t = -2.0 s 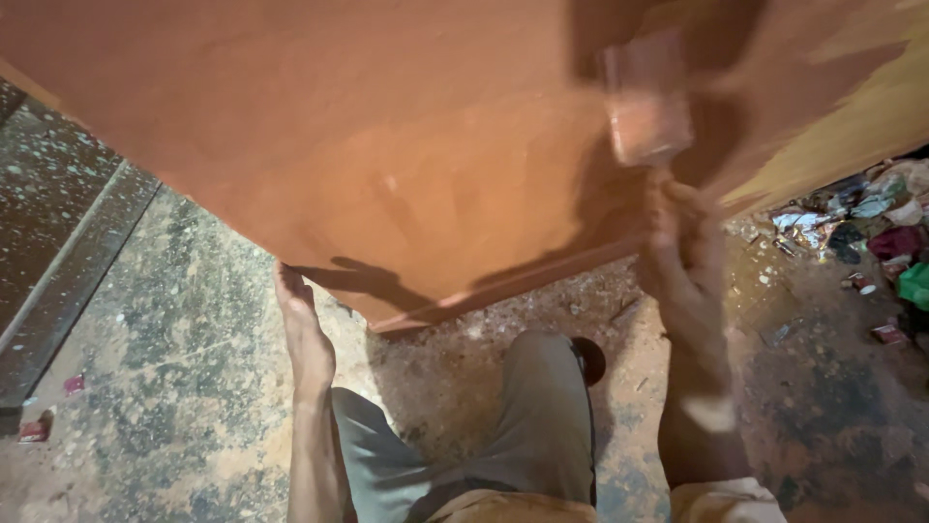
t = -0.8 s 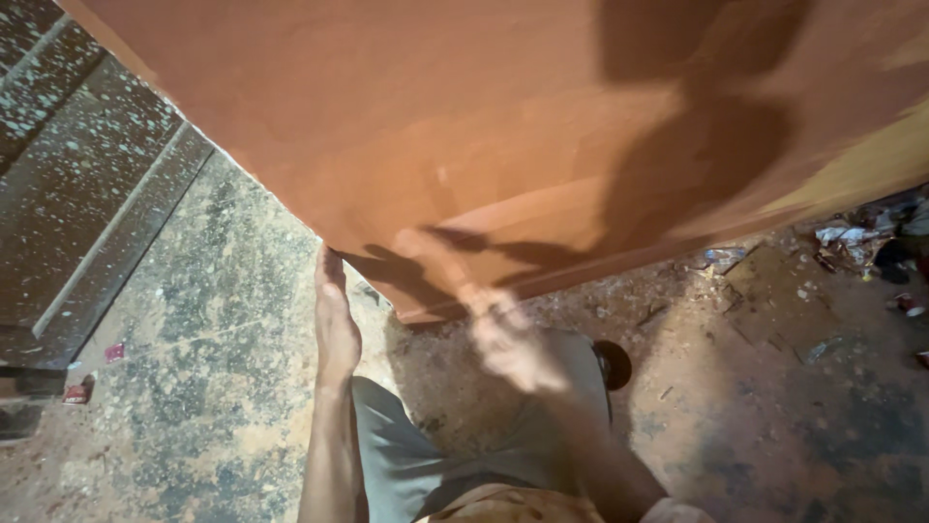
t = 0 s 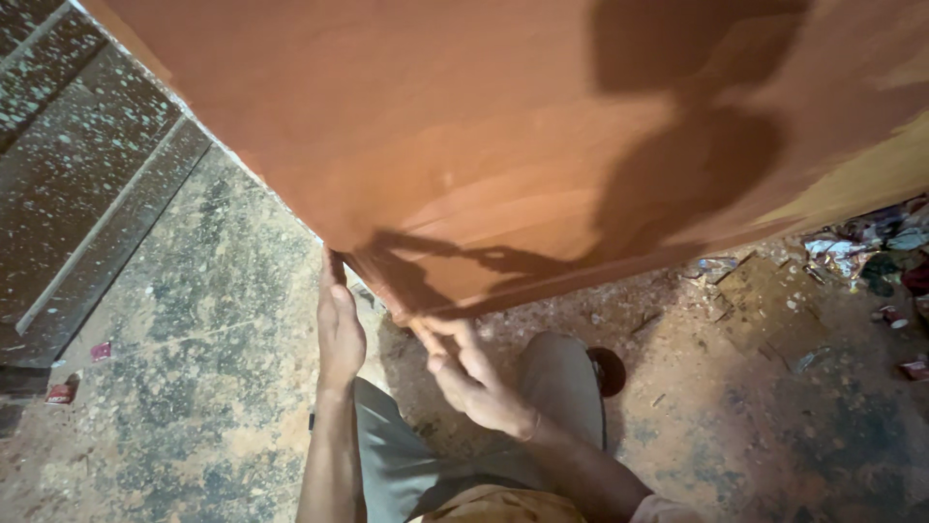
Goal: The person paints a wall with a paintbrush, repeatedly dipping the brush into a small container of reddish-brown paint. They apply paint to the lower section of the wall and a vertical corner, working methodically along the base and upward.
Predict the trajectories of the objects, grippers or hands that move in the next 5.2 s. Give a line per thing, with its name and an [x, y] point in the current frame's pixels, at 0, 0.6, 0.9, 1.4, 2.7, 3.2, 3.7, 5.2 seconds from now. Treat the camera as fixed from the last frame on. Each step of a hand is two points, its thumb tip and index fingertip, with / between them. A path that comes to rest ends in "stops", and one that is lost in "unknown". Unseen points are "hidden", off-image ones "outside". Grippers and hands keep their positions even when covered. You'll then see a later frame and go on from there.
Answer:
wide paintbrush with wooden handle: [398, 308] [707, 195] [383, 294] [443, 312] [472, 302] [451, 305] [428, 309] [470, 298]
left hand: [339, 282]/[326, 242] [353, 282]/[328, 244] [352, 282]/[346, 249] [339, 287]/[329, 247] [365, 287]/[336, 251] [460, 339]/[473, 326] [446, 333]/[463, 328] [465, 337]/[465, 315]
right hand: [445, 352]/[439, 322] [699, 235]/[693, 217] [426, 351]/[417, 312] [458, 361]/[456, 337] [490, 352]/[490, 322] [463, 364]/[466, 325] [621, 370]/[621, 344] [488, 343]/[490, 306]

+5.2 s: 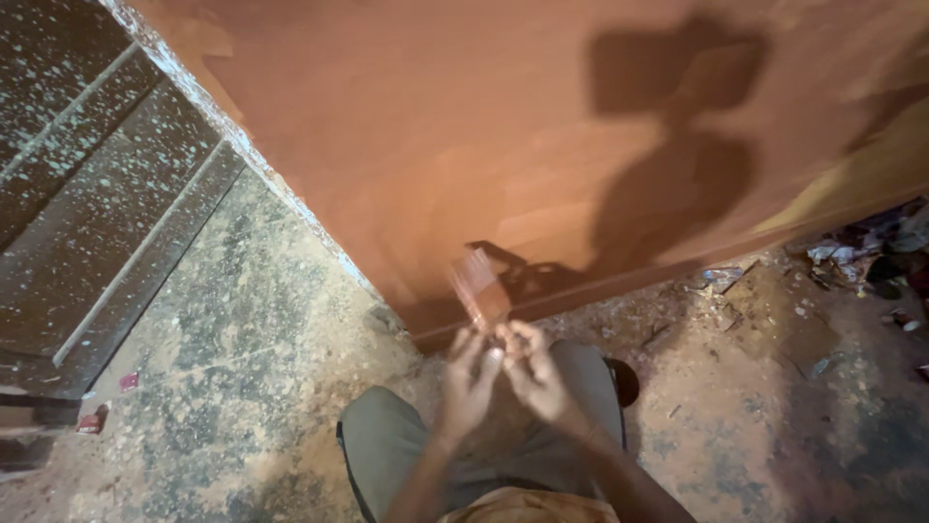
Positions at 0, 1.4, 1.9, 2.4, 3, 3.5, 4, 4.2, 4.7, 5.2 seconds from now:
wide paintbrush with wooden handle: [491, 312] [556, 247] [538, 264] [492, 320] [484, 254] [445, 323] [435, 285] [440, 345] [490, 259] [468, 345]
left hand: [488, 349]/[486, 328] [363, 296]/[351, 265] [363, 298]/[351, 268] [376, 307]/[358, 271] [385, 309]/[367, 275] [384, 308]/[370, 269] [355, 312]/[370, 268] [351, 317]/[365, 277] [376, 310]/[382, 274] [374, 307]/[378, 273]
right hand: [509, 356]/[509, 320] [555, 311]/[566, 290] [560, 323]/[555, 291] [505, 364]/[510, 344] [508, 331]/[510, 299] [465, 364]/[461, 336] [451, 344]/[456, 318] [452, 379]/[456, 355] [522, 335]/[515, 287] [480, 373]/[479, 348]

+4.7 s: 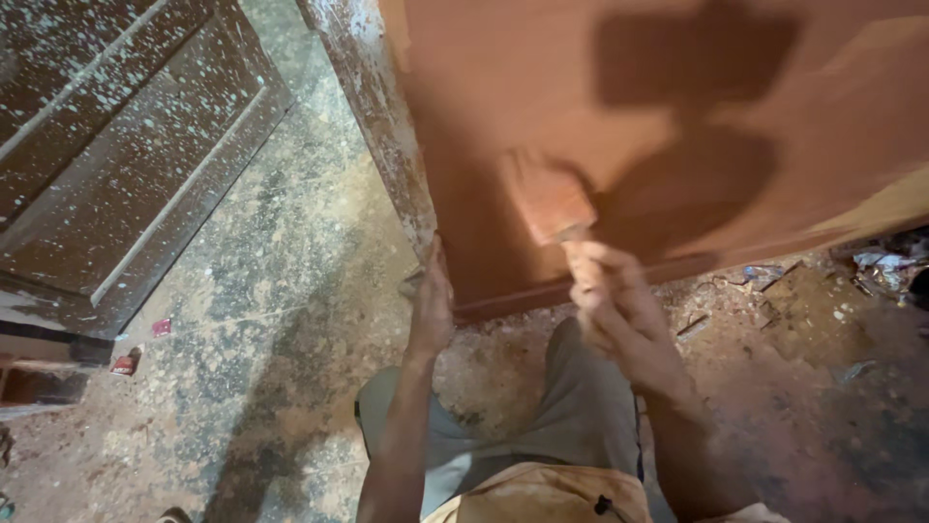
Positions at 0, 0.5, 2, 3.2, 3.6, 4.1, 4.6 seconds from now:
wide paintbrush with wooden handle: [563, 222] [506, 315] [599, 196] [600, 283] [611, 255] [701, 262] [497, 293]
left hand: [433, 267]/[435, 235] [432, 264]/[433, 232] [415, 261]/[430, 236] [429, 267]/[423, 236] stops
right hand: [589, 299]/[585, 252] [516, 344]/[518, 319] [600, 283]/[608, 239] [615, 323]/[617, 305] [594, 308]/[597, 292] [695, 291]/[689, 268] [538, 335]/[539, 308]

